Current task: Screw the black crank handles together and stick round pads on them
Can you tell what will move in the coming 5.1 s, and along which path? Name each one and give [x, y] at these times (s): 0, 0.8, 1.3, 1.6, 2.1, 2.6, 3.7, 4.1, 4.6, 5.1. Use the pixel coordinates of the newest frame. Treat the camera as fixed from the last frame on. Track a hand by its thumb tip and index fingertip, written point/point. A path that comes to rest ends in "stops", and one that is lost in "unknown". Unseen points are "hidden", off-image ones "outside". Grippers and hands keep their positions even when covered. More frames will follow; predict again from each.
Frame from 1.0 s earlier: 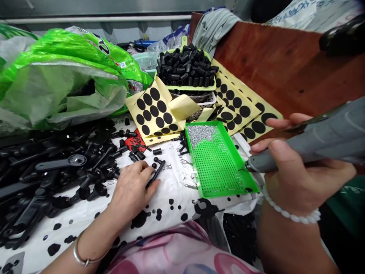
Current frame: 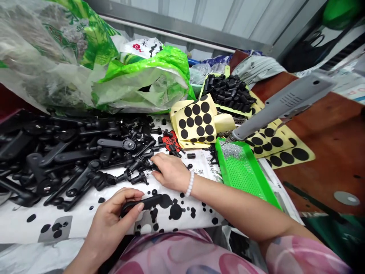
grey electric screwdriver: [282, 105] [282, 105] [282, 105] [282, 105] [282, 105] [282, 105] [282, 105] [282, 105] [282, 105] [355, 124]
black crank handle: [143, 204] [165, 188] [184, 184] [185, 183] [180, 183] [177, 185] [180, 193] [188, 190] [183, 188] [184, 194]
small black plastic clamp piece: [154, 165] [176, 180] [199, 172] [198, 179] [192, 178] [185, 178] [187, 179] [193, 189] [189, 179] [190, 180]
left hand: [143, 204]/[142, 197] [165, 183]/[164, 175] [181, 182]/[178, 171] [182, 187]/[178, 170] [183, 185]/[177, 168] [181, 187]/[174, 170] [179, 184]/[179, 171] [182, 196]/[192, 180] [179, 176]/[182, 168] [185, 181]/[189, 176]
right hand: [154, 171]/[151, 164] [174, 179]/[170, 169] [194, 175]/[199, 165] [191, 181]/[195, 170] [191, 188]/[194, 169] [183, 186]/[185, 172] [195, 190]/[190, 175] [197, 192]/[195, 185] [197, 177]/[191, 173] [274, 150]/[363, 126]

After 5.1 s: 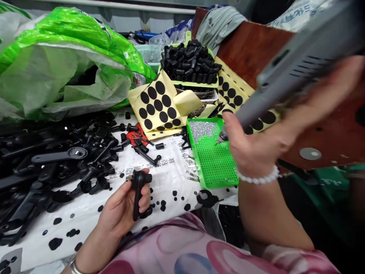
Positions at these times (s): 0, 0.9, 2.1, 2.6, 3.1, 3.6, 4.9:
grey electric screwdriver: [299, 68] [321, 130] outside [307, 136] [277, 137] hidden [331, 140]
black crank handle: [137, 195] [165, 193] [169, 195] [173, 195] [173, 195] [170, 195] [169, 194]
left hand: [136, 181]/[147, 172] [175, 185]/[166, 174] [182, 182]/[173, 175] [184, 181]/[179, 175] [185, 180]/[180, 175] [181, 182]/[175, 175] [179, 183]/[171, 175]
right hand: [223, 124]/[305, 67] [266, 139]/[274, 130] [286, 137]/[296, 122] [220, 149]/[227, 131] [204, 155]/[209, 143] unknown

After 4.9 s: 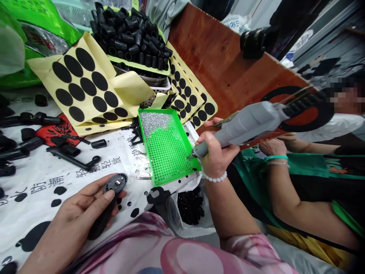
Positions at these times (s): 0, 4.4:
grey electric screwdriver: [242, 127] [209, 115]
black crank handle: [107, 205] outside
left hand: [118, 190]/[116, 179] outside

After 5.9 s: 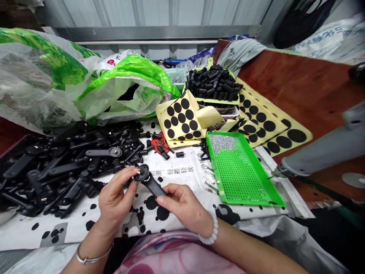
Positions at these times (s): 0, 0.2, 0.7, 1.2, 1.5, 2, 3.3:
black crank handle: [153, 185] [155, 186] [161, 180] [161, 202] [163, 219] [169, 205] [173, 196]
small black plastic clamp piece: [136, 175] [139, 177] hidden hidden hidden [181, 204] [179, 193]
left hand: [135, 181]/[137, 173] [137, 182]/[143, 173] [161, 182]/[158, 172] [167, 189]/[167, 180] [174, 202]/[179, 187] [177, 211]/[184, 189] [177, 199]/[179, 183]
right hand: [156, 198]/[156, 202] [159, 199]/[159, 203] [161, 196]/[159, 195] [184, 195]/[177, 176] [183, 205]/[167, 199] [186, 213]/[175, 202] [184, 196]/[181, 185]

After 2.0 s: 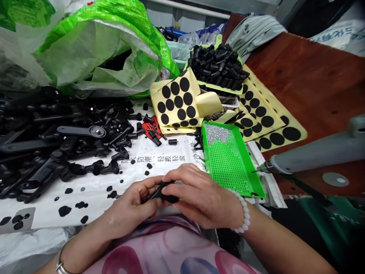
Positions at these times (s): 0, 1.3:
black crank handle: [157, 193] [162, 184]
small black plastic clamp piece: [170, 193] [168, 182]
left hand: [165, 200]/[174, 178] [166, 189]/[169, 172]
right hand: [175, 204]/[164, 192] [174, 186]/[171, 174]

